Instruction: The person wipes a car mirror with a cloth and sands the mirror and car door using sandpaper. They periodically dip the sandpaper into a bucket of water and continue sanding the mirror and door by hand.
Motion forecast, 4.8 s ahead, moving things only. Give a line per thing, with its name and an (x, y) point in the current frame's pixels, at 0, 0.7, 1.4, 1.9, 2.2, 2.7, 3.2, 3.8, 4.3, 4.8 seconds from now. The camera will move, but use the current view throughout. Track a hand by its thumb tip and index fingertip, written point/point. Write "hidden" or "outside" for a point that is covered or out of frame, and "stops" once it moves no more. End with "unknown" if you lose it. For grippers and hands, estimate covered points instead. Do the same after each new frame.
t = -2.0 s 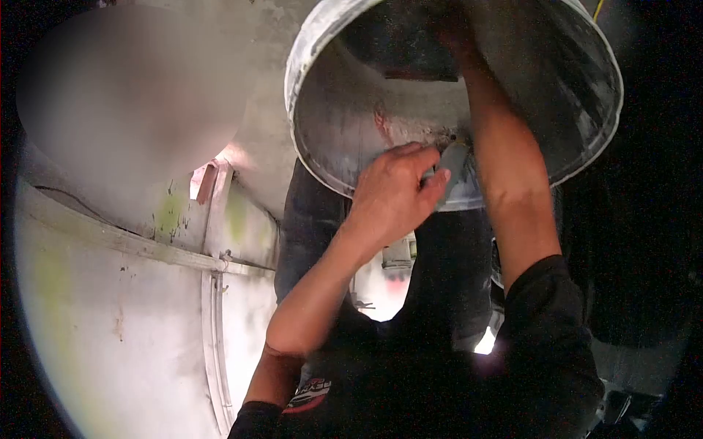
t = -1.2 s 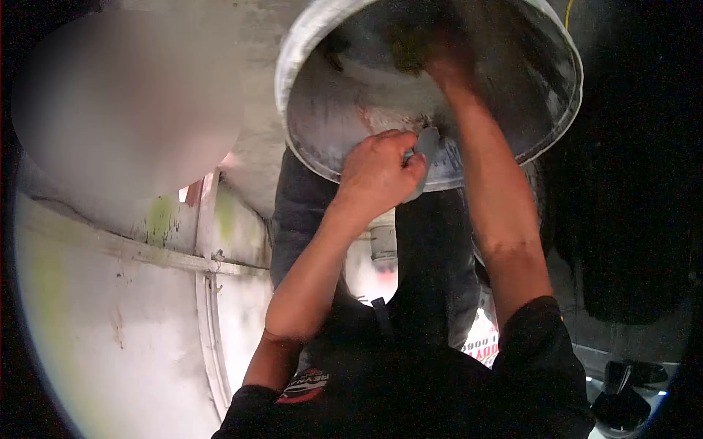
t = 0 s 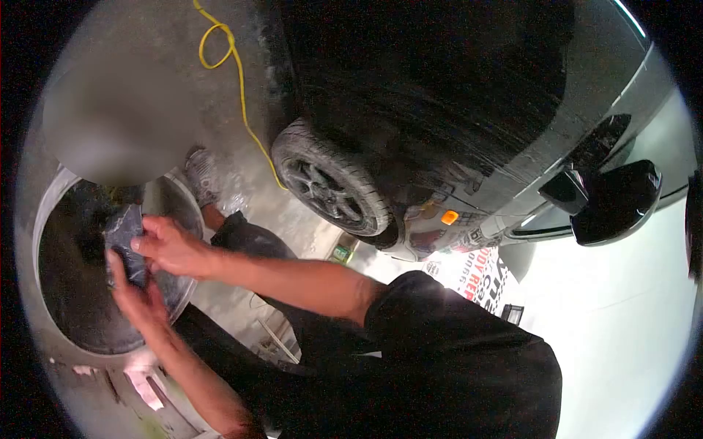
folded gray sandpaper: (125, 241) (136, 262) (151, 288) (586, 222) (570, 201) (564, 197) (574, 193) (586, 197) (591, 203) (588, 203)
left hand: (109, 253)/(120, 241) (93, 184)/(88, 183) (157, 280)/(150, 261) (567, 230)/(588, 229) (550, 207)/(571, 203) (547, 207)/(564, 199) (555, 201)/(571, 191) (570, 207)/(582, 195) (578, 204)/(589, 194) (574, 202)/(590, 190)
right hand: (132, 248)/(127, 245) (225, 237)/(216, 224) (537, 283)/(543, 273) (626, 253)/(650, 220) (617, 263)/(641, 213) (619, 269)/(643, 232) (612, 267)/(630, 238) (615, 268)/(640, 230) (615, 276)/(645, 234) (610, 279)/(639, 240)

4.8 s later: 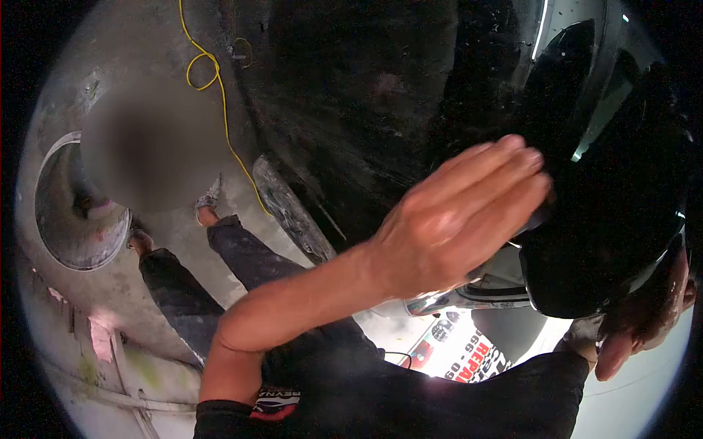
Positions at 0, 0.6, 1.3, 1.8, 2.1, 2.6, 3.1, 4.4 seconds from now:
folded gray sandpaper: (538, 213) (533, 198) (534, 219) (532, 222) (524, 215) (526, 240) (517, 228) (521, 215)
left hand: (505, 216)/(535, 178) (501, 231)/(522, 191) (487, 250)/(518, 223) (541, 222)/(559, 189) (540, 211)/(558, 181) (526, 236)/(550, 209) (510, 222)/(550, 201) (473, 240)/(519, 212)
right hand: (585, 397)/(681, 291) (606, 370)/(685, 254) (599, 366)/(659, 261) (586, 386)/(672, 300) (584, 385)/(669, 301) (592, 392)/(676, 291) (574, 386)/(665, 268) (565, 360)/(648, 302)

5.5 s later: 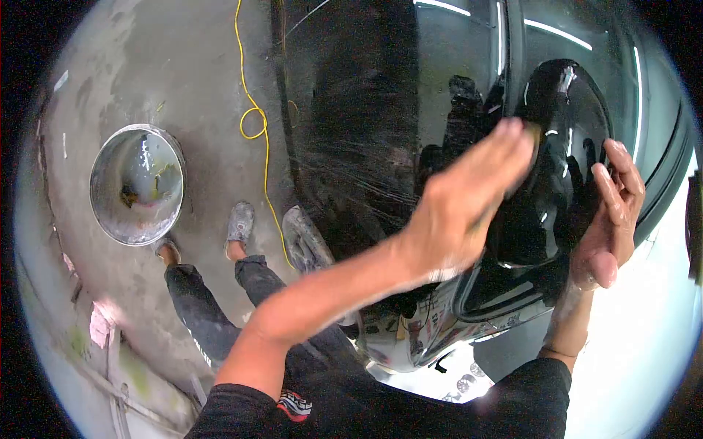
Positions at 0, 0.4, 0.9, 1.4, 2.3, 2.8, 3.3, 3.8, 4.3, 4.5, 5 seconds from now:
folded gray sandpaper: (529, 140) (540, 163) (555, 204) (605, 199) (632, 187) (619, 134) (626, 131) (634, 180) (623, 215) (608, 88) (595, 91)
left hand: (497, 183)/(528, 142) (500, 185)/(547, 144) (503, 233)/(558, 209) (568, 214)/(614, 196) (616, 194)/(638, 183) (606, 133)/(631, 123) (620, 135)/(634, 125) (615, 194)/(640, 175) (603, 225)/(631, 212) (600, 95)/(608, 79) (587, 98)/(601, 76)
right hand: (609, 291)/(596, 164) (611, 286)/(596, 160) (636, 302)/(634, 175) (659, 273)/(655, 185) (668, 257)/(671, 195) (667, 255)/(670, 194) (668, 255)/(669, 186) (664, 251)/(667, 190) (657, 240)/(663, 190) (659, 234)/(663, 183) (664, 234)/(662, 179)

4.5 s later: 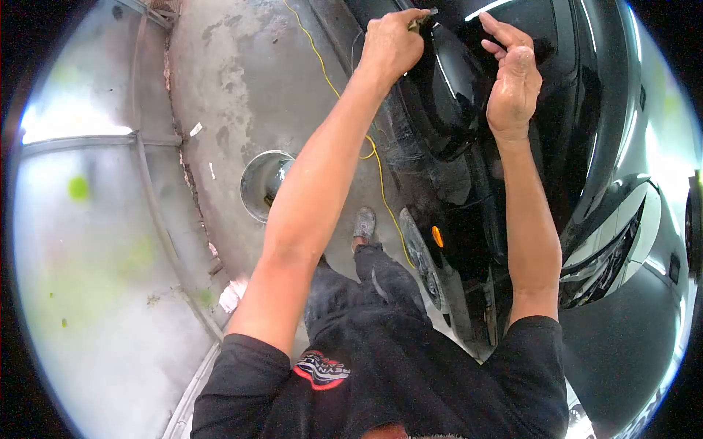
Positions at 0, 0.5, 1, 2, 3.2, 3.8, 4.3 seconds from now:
folded gray sandpaper: (421, 21) (402, 37) (393, 94) (380, 68) (395, 62) (417, 135) (415, 138)
left hand: (410, 34)/(422, 14) (395, 47)/(402, 25) (393, 100)/(394, 78) (391, 63)/(400, 47) (396, 64)/(398, 46) (418, 138)/(413, 119) (417, 139)/(416, 123)
right hand: (527, 53)/(489, 19) (517, 46)/(475, 19) (512, 41)/(471, 16) (512, 54)/(468, 30) (494, 46)/(464, 31) (496, 51)/(455, 30) (492, 48)/(453, 29)

